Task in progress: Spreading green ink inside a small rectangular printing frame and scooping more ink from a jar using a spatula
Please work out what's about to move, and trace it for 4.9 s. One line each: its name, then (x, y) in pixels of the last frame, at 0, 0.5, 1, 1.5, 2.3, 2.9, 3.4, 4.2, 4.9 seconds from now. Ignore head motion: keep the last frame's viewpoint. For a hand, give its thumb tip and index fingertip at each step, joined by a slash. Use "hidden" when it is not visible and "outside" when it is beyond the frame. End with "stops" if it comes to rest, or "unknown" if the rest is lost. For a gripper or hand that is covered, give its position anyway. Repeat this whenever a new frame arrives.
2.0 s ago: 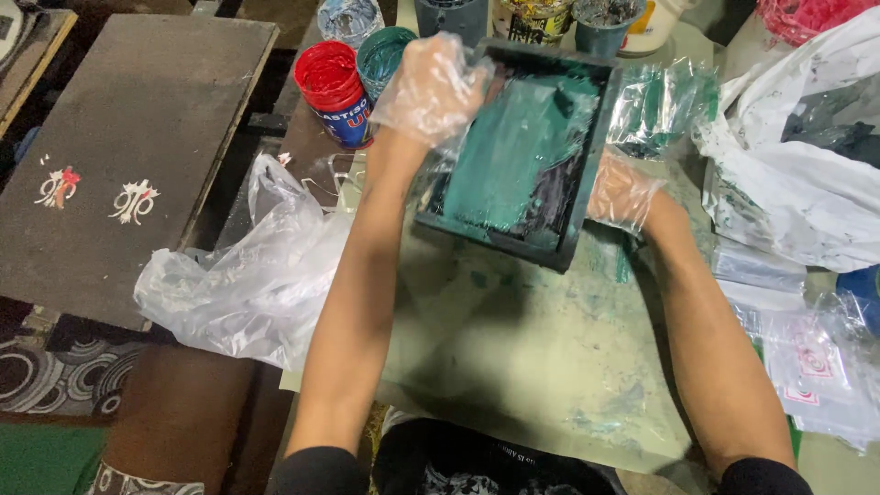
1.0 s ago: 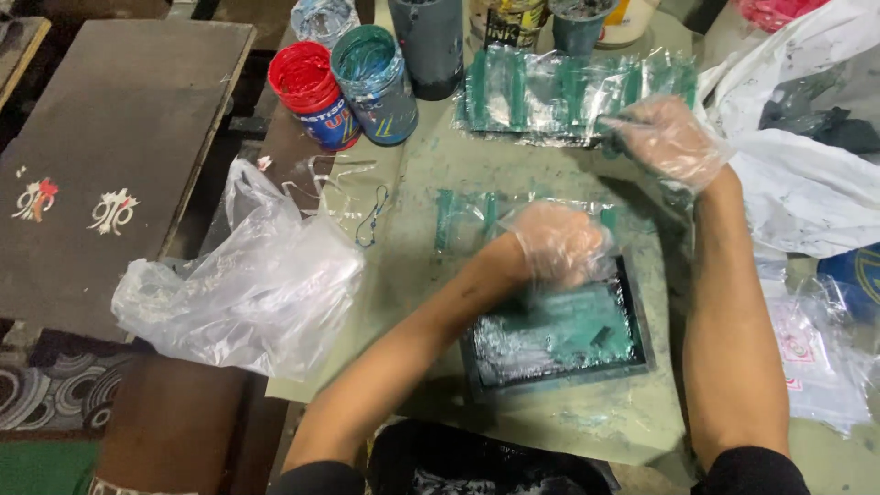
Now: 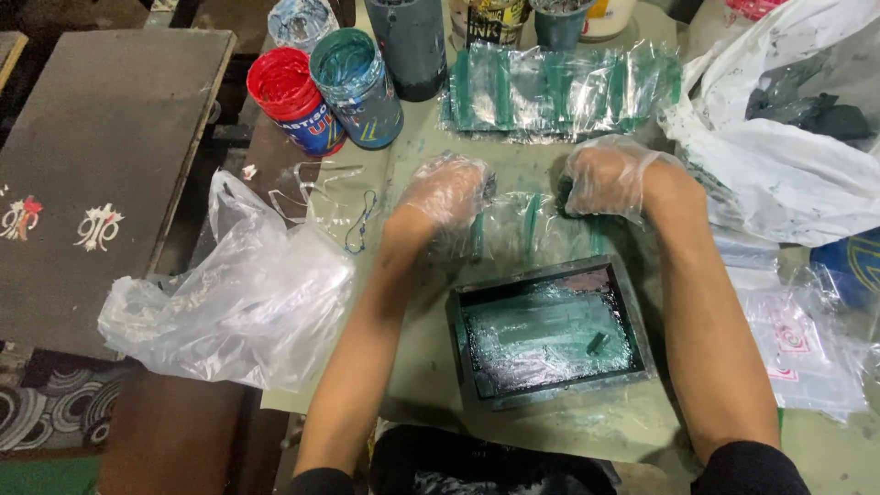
clear plastic sheet with green stripes: (523, 227) (524, 203) (565, 90) (567, 102) (566, 89) (567, 64) stops
left hand: (473, 198)/(479, 184) (485, 192)/(521, 134) (488, 49)/(519, 24) (491, 68)/(514, 24) (459, 71)/(482, 69) (510, 19)/(513, 35) (632, 69)/(651, 41) (381, 58)/(375, 53) (301, 107)/(287, 91)
right hand: (572, 201)/(587, 203) (593, 185)/(588, 162) (650, 55)/(635, 37) (622, 51)/(657, 40) (651, 7)/outside outside outside (416, 79)/(416, 54) (346, 125)/(358, 47)

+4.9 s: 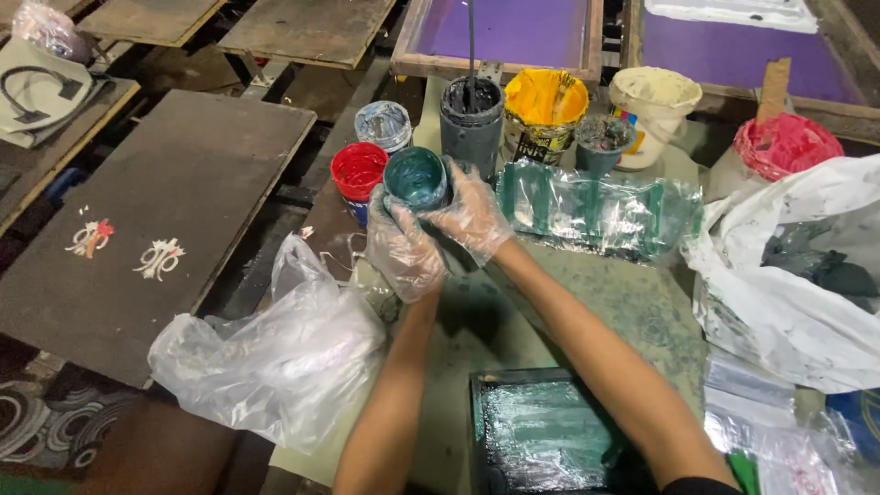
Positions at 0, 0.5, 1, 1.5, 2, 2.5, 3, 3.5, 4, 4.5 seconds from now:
green ink jar: (419, 193) (465, 203) (509, 206) (544, 238) (543, 248) (544, 248) (543, 245) (550, 237) (525, 226) (530, 232)
small dark spatula: hidden hidden hidden hidden (562, 248) (571, 245) (581, 242) (590, 240) (566, 238) (579, 245)
left hand: (389, 201)/(379, 185) (422, 196)/(414, 174) (525, 250)/(471, 184) (560, 265)/(520, 205) (569, 266)/(532, 221) (570, 283)/(569, 254) (566, 264)/(562, 243) (569, 252)/(546, 212) (558, 258)/(510, 204) (560, 267)/(534, 214)
right hand: (414, 214)/(436, 155) (451, 229)/(472, 178) (521, 249)/(524, 181) (621, 213)/(603, 193) (570, 262)/(554, 240) (568, 286)/(570, 289) (582, 266)/(589, 266) (586, 262)/(583, 261) (612, 275)/(640, 272) (598, 288)/(624, 286)

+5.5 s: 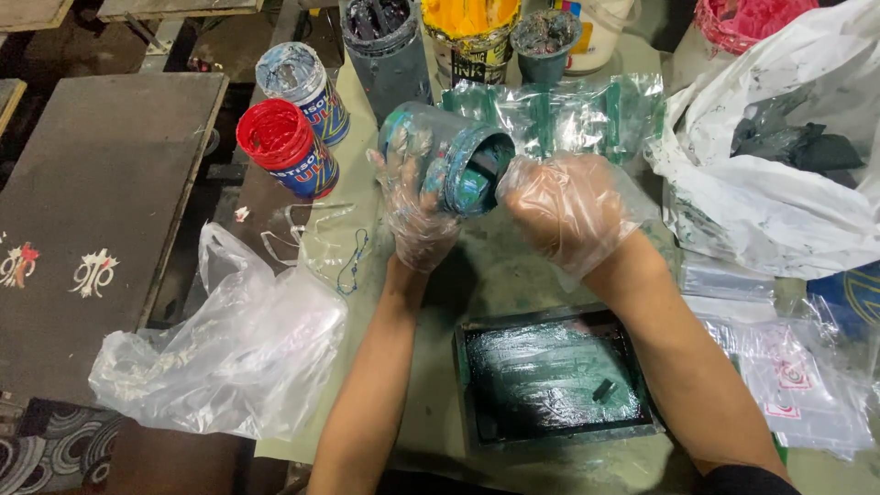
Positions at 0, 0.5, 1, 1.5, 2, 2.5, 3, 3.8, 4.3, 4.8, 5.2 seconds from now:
green ink jar: (445, 158) (457, 160) (454, 159) (462, 163) (465, 163) (463, 162) (459, 160) (469, 163) (455, 161) stops
small dark spatula: (484, 170) (479, 196) (493, 163) (490, 182) (488, 202) (479, 204) (482, 199) (476, 201) (462, 207) (466, 195) (474, 184)
left hand: (475, 199)/(451, 165) (475, 186)/(446, 162) (485, 189)/(442, 159) (493, 216)/(475, 178) (486, 201)/(456, 181) (481, 187)/(437, 169) (480, 190)/(423, 161) (477, 188)/(410, 160) (476, 192)/(412, 162) (473, 190)/(404, 162) (484, 185)/(406, 150)
right hand: (494, 211)/(520, 208) (490, 215)/(515, 215) (474, 210)/(506, 211) (475, 215)/(499, 221) (488, 206)/(506, 216) (518, 208)/(531, 221) (535, 194)/(572, 200) (512, 232)/(486, 196) (504, 214)/(508, 213) (529, 199)/(565, 206) (528, 179)/(528, 182)

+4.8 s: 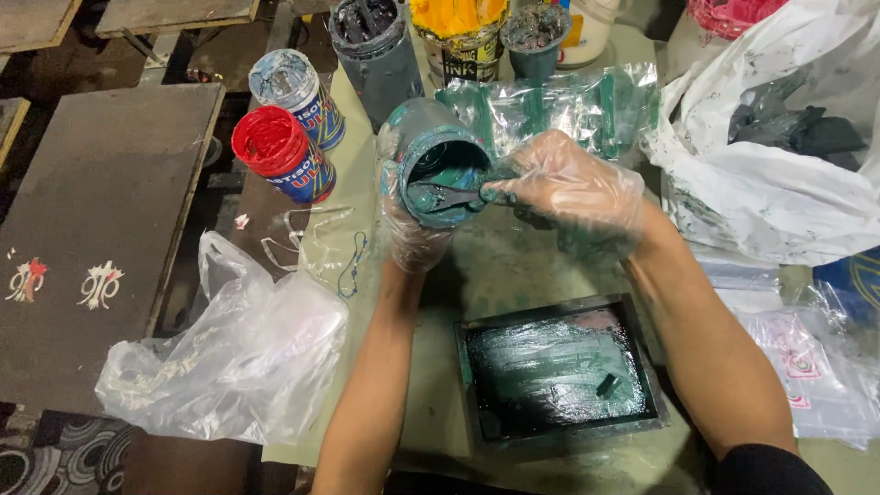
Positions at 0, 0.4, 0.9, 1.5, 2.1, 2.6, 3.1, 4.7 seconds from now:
small rectangular printing frame: (558, 373) (558, 373) (558, 373) (558, 373) (558, 373) (555, 350) (533, 289) (533, 289)
green ink jar: (436, 162) (436, 157) (458, 153) (463, 157) (473, 179) stops
small dark spatula: (455, 195) (464, 184) (524, 143) (534, 110) (546, 100) (547, 96) (543, 89) (526, 173)
left hand: (464, 190)/(393, 164) (473, 184)/(392, 152) (492, 193)/(416, 122) (470, 204)/(418, 124) (440, 189)/(438, 156) (528, 246)/(528, 238) (550, 148)/(556, 134) (538, 126)/(510, 126)
right hand: (519, 196)/(555, 202) (518, 176)/(518, 180) (634, 100)/(593, 122) (634, 104)/(612, 97) (602, 109)/(617, 120) (601, 100)/(617, 120) (612, 114)/(609, 130) (575, 162)/(561, 140)

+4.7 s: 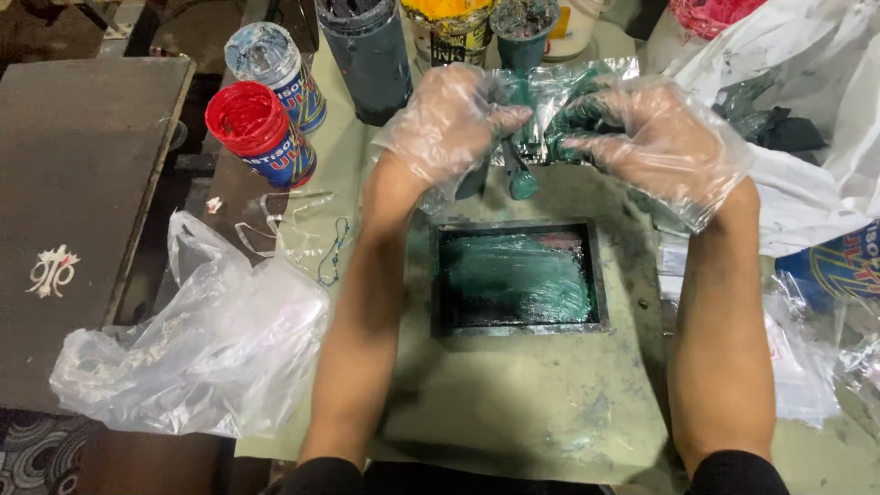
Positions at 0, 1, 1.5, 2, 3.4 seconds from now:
small dark spatula: (514, 162) (505, 121) (507, 121) (499, 110) (482, 119)
left hand: (528, 115)/(500, 114) (503, 40)/(504, 46) (511, 49)/(495, 29) (471, 41)/(486, 16) (471, 38)/(450, 53)
right hand: (567, 150)/(553, 127) (578, 110)/(542, 91) (551, 152)/(547, 96) (552, 154)/(545, 106) (599, 186)/(571, 178)

